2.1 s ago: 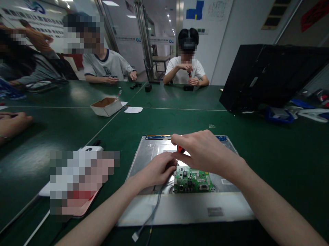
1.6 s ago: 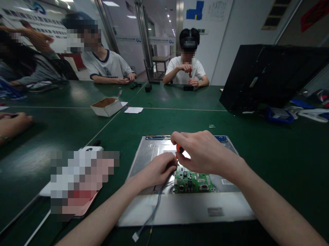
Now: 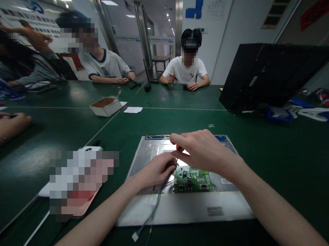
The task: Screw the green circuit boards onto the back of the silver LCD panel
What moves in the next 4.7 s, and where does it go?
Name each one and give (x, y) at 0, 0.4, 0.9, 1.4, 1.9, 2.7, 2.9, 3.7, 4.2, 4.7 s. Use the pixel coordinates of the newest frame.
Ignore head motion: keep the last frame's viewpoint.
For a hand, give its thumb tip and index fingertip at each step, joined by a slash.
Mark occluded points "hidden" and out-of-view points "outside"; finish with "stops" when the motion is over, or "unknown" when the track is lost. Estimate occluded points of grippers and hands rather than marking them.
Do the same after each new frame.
red and black screwdriver: (179, 149) (178, 149) (178, 149) (179, 148) (184, 143) (184, 143) (184, 143) (187, 141) (190, 141) (188, 143)
left hand: (174, 167)/(175, 168) (173, 167)/(175, 168) (174, 167)/(175, 167) (174, 168)/(176, 168) (172, 165)/(178, 163) (172, 160)/(178, 159) (173, 161)/(180, 158) (170, 158)/(172, 160) (174, 179)/(175, 180) (175, 194)/(176, 197)
right hand: (175, 152)/(174, 147) (178, 153)/(174, 147) (177, 152)/(174, 147) (175, 151)/(175, 146) (180, 147)/(179, 140) (179, 148)/(180, 141) (180, 147)/(180, 141) (182, 145)/(183, 139) (186, 145)/(186, 138) (183, 148)/(184, 141)

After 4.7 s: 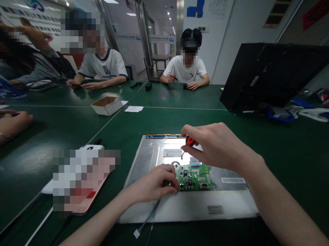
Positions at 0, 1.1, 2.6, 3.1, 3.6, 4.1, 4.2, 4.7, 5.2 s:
red and black screwdriver: (190, 142) (178, 171) (179, 174) (178, 174) (178, 176) (178, 180) (177, 178) (179, 178) (181, 177)
left hand: (176, 192)/(177, 195) (176, 189)/(177, 189) (175, 189)/(176, 190) (175, 189)/(176, 190) (176, 189)/(175, 190) (175, 188)/(174, 189) (175, 188)/(173, 189) (175, 188)/(174, 192) (175, 188)/(176, 191)
right hand: (185, 147)/(186, 140) (174, 177)/(177, 173) (178, 179)/(178, 176) (178, 177)/(178, 176) (183, 181)/(177, 179) (182, 189)/(176, 182) (182, 186)/(177, 182) (182, 186)/(178, 182) (181, 183)/(179, 180)

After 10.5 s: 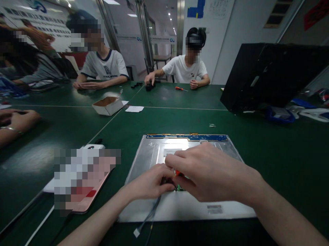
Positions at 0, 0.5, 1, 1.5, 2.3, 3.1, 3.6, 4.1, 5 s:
right hand: (179, 179)/(178, 176) (179, 181)/(178, 177) (180, 181)/(178, 178) (182, 186)/(178, 179) (177, 178)/(176, 175) (175, 178)/(177, 175) (175, 179)/(179, 177) (176, 178)/(178, 176) (178, 179)/(177, 178)

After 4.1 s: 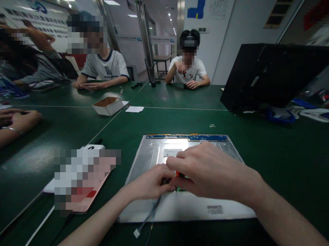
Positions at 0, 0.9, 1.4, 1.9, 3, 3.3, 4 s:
right hand: (176, 178)/(178, 176) (178, 179)/(178, 178) (179, 182)/(178, 180) (179, 183)/(179, 179) (177, 181)/(178, 178) (182, 186)/(180, 181) (175, 181)/(177, 178)

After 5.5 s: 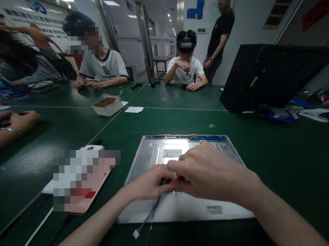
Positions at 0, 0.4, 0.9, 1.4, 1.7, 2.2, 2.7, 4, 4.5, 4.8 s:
right hand: (173, 184)/(177, 178) (181, 186)/(178, 181) (172, 180)/(173, 178) (170, 185)/(176, 176) (177, 183)/(176, 179) (173, 179)/(176, 179) (173, 180)/(177, 178) (178, 188)/(175, 181) (178, 187)/(175, 181) (176, 180)/(177, 178)

